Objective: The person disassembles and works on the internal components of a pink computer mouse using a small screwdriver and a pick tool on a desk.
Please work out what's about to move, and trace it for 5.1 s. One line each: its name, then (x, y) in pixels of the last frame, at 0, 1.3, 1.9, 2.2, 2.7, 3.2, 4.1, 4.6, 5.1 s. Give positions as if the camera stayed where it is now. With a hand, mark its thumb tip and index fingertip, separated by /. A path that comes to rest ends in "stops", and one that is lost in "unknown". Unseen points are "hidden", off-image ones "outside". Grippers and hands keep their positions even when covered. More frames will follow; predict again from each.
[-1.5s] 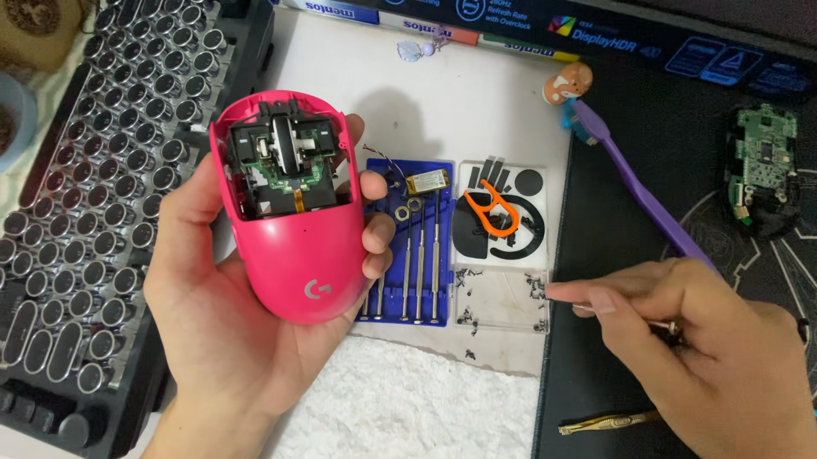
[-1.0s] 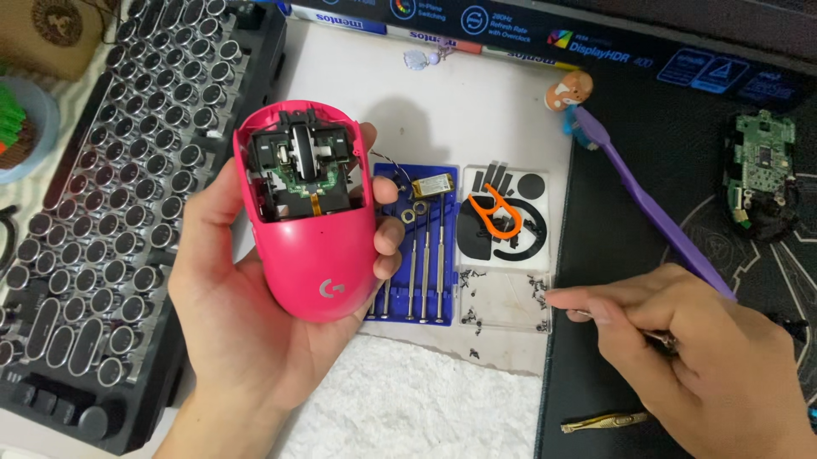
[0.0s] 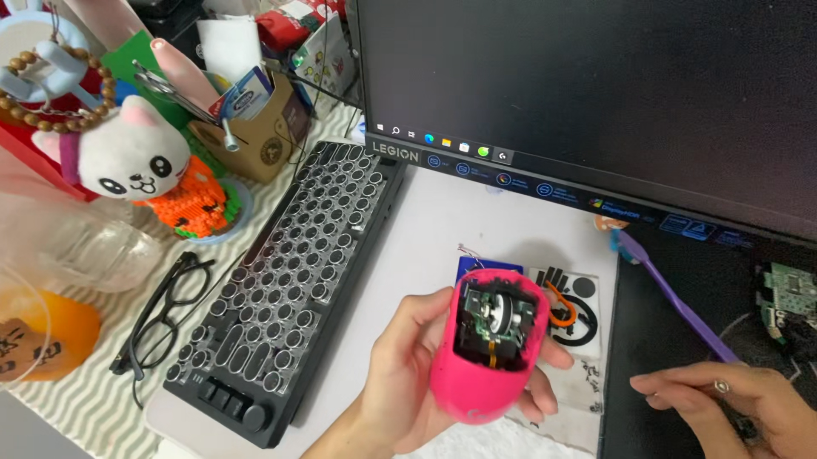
pink computer mouse: (490, 346) (501, 364) (505, 369) (505, 373) (506, 374) (505, 373) (439, 311) stops
small silver screwdriver: (700, 391) (685, 395) (681, 395) (680, 395) (678, 394) (675, 394) (676, 394) (663, 409) (606, 416)
left hand: (456, 292)/(550, 320) (467, 308)/(573, 323) (470, 319)/(575, 336) (474, 317)/(581, 334) (474, 316)/(579, 336) (475, 317)/(580, 334) (400, 274)/(476, 263) (395, 263)/(475, 261) (401, 263)/(483, 267)
right hand: (665, 374)/(636, 378) (656, 383)/(644, 370) (654, 385)/(647, 370) (651, 379)/(643, 367) (649, 381)/(645, 366) (650, 375)/(642, 365) (658, 378)/(636, 381) (638, 402)/(634, 395) (602, 432)/(583, 406)

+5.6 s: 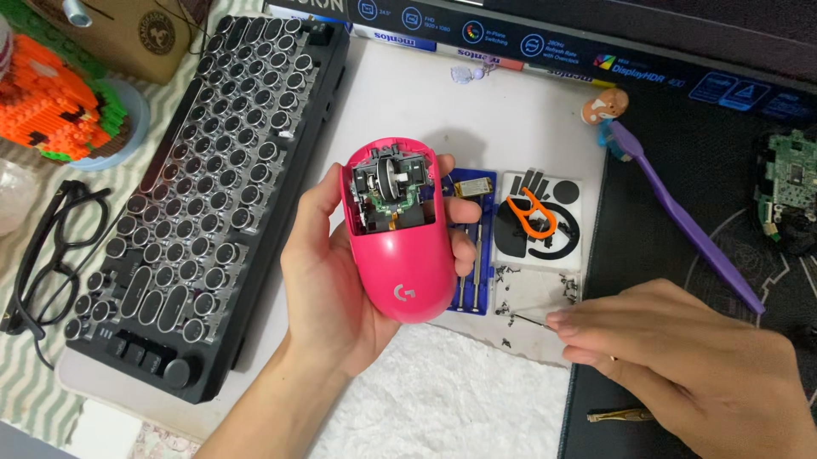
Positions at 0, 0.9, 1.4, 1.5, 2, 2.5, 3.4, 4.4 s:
pink computer mouse: (398, 231) (404, 232) (405, 233) (405, 233) (407, 233) (409, 236) (507, 292) (555, 359)
small silver screwdriver: (581, 334) (591, 329) (594, 333) (594, 332) (598, 329) (609, 317) (665, 322) (671, 300)
left hand: (338, 168)/(450, 170) (341, 166)/(455, 173) (342, 169)/(456, 175) (343, 168)/(456, 175) (345, 168)/(457, 173) (349, 168)/(460, 179) (564, 388)/(569, 264) (606, 454)/(605, 338)
right hand: (582, 353)/(557, 335) (585, 344)/(556, 319) (587, 344)/(565, 317) (586, 342)/(564, 315) (597, 340)/(567, 304) (601, 319)/(582, 301) (677, 317)/(668, 293) (682, 294)/(668, 276)

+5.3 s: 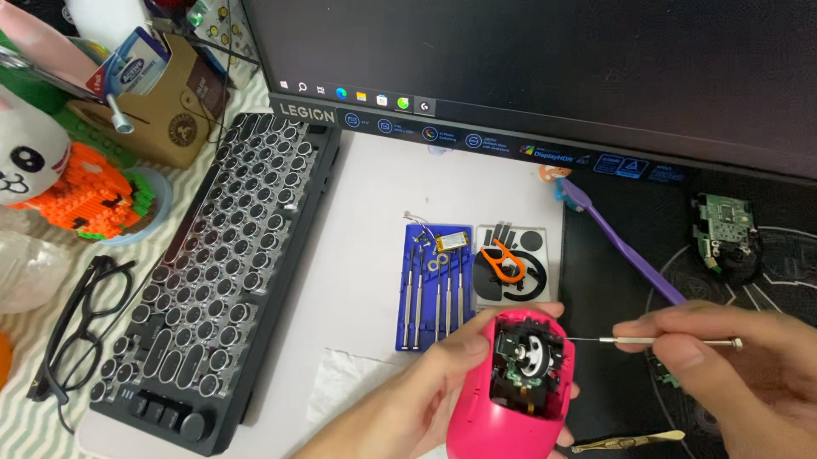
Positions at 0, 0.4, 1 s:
pink computer mouse: (514, 388) (525, 394) (531, 398)
small silver screwdriver: (656, 340) (652, 363) (601, 409)
left hand: (493, 335)/(551, 309) (541, 321)/(557, 354) (514, 393)/(552, 333)
right hand: (667, 341)/(661, 322) (646, 363)/(629, 349) (601, 439)/(617, 403)

